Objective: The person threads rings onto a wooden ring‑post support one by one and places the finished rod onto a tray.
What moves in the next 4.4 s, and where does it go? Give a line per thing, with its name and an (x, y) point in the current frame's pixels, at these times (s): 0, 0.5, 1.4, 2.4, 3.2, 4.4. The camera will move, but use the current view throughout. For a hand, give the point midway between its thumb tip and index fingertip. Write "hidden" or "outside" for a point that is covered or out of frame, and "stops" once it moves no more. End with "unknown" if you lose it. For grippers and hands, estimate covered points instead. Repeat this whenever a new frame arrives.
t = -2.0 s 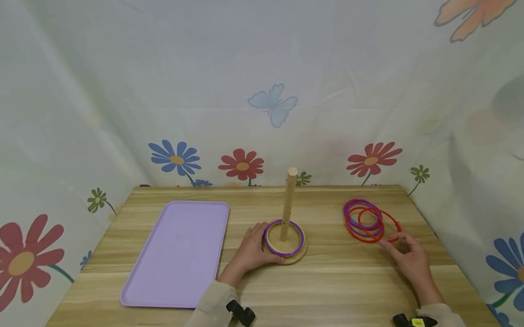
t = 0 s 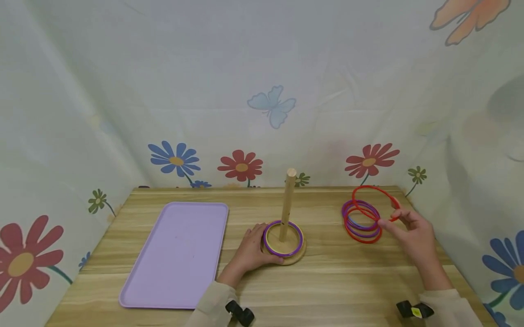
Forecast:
red plastic ring: (376, 204) (367, 199) (354, 183) (327, 169) (303, 174) (290, 197)
right hand: (377, 218) (370, 214) (360, 199) (336, 186) (311, 192) (296, 215)

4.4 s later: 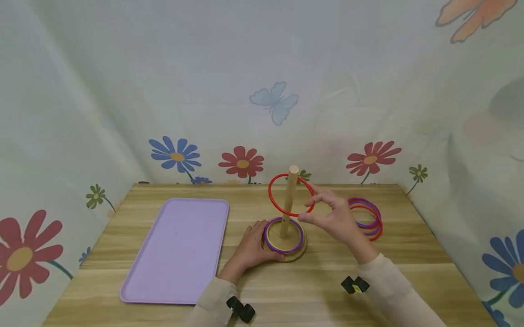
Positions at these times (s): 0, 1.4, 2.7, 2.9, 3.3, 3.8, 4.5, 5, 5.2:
red plastic ring: (292, 194) (287, 220) (285, 234) stops
right hand: (298, 212) (291, 233) (288, 242) (288, 241) (288, 234) (326, 227) (362, 238) stops

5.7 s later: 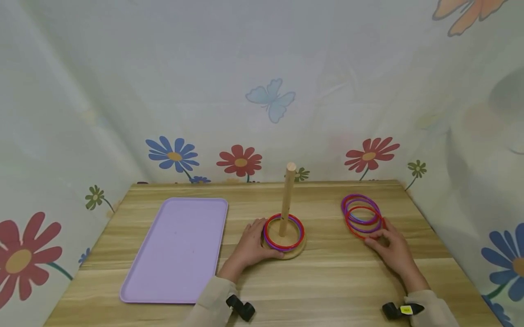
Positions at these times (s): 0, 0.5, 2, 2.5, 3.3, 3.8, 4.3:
red plastic ring: (366, 223) (366, 221) (367, 259) (359, 236) (366, 233) (360, 236) (364, 228)
right hand: (361, 238) (363, 235) (360, 249) (360, 246) (362, 246) (362, 246) (362, 241)

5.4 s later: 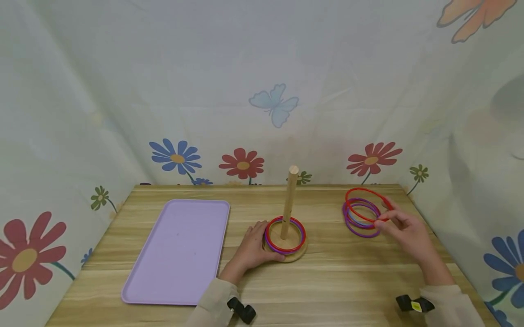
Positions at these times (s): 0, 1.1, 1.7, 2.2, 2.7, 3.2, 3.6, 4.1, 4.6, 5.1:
red plastic ring: (368, 205) (361, 182) (348, 171) (336, 167) (326, 166) (312, 171) (303, 180) (298, 193) (295, 205) (292, 215)
right hand: (369, 220) (366, 200) (354, 190) (343, 186) (333, 185) (321, 189) (312, 198) (306, 210) (301, 221) (298, 230)

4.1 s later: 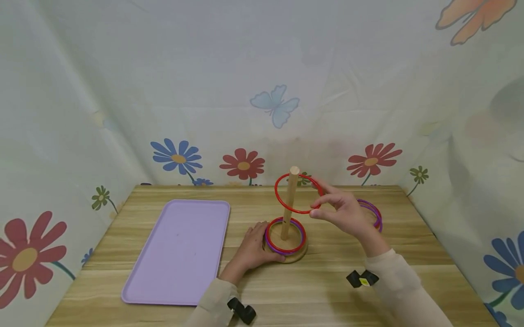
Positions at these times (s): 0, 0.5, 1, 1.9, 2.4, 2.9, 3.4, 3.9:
red plastic ring: (298, 193) (294, 205) (292, 215) (290, 225) (289, 227) (288, 230) (286, 235) (286, 235)
right hand: (305, 210) (301, 221) (298, 230) (294, 237) (293, 238) (291, 240) (291, 235) (295, 230)

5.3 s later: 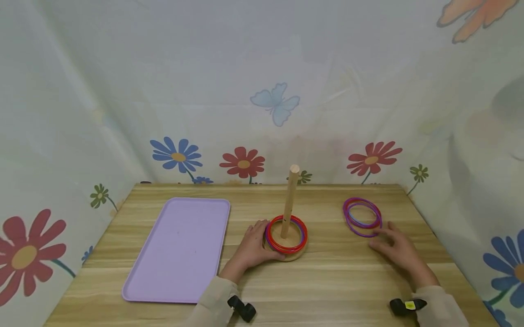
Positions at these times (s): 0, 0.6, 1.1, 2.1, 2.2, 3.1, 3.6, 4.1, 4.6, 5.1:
purple plastic ring: (363, 220) (367, 224) (372, 224) (363, 215) (364, 213) (357, 197) (355, 189) (351, 179) (347, 172) (345, 165)
right hand: (363, 235) (363, 239) (367, 237) (361, 229) (361, 228) (356, 212) (356, 205) (354, 197) (352, 191) (351, 185)

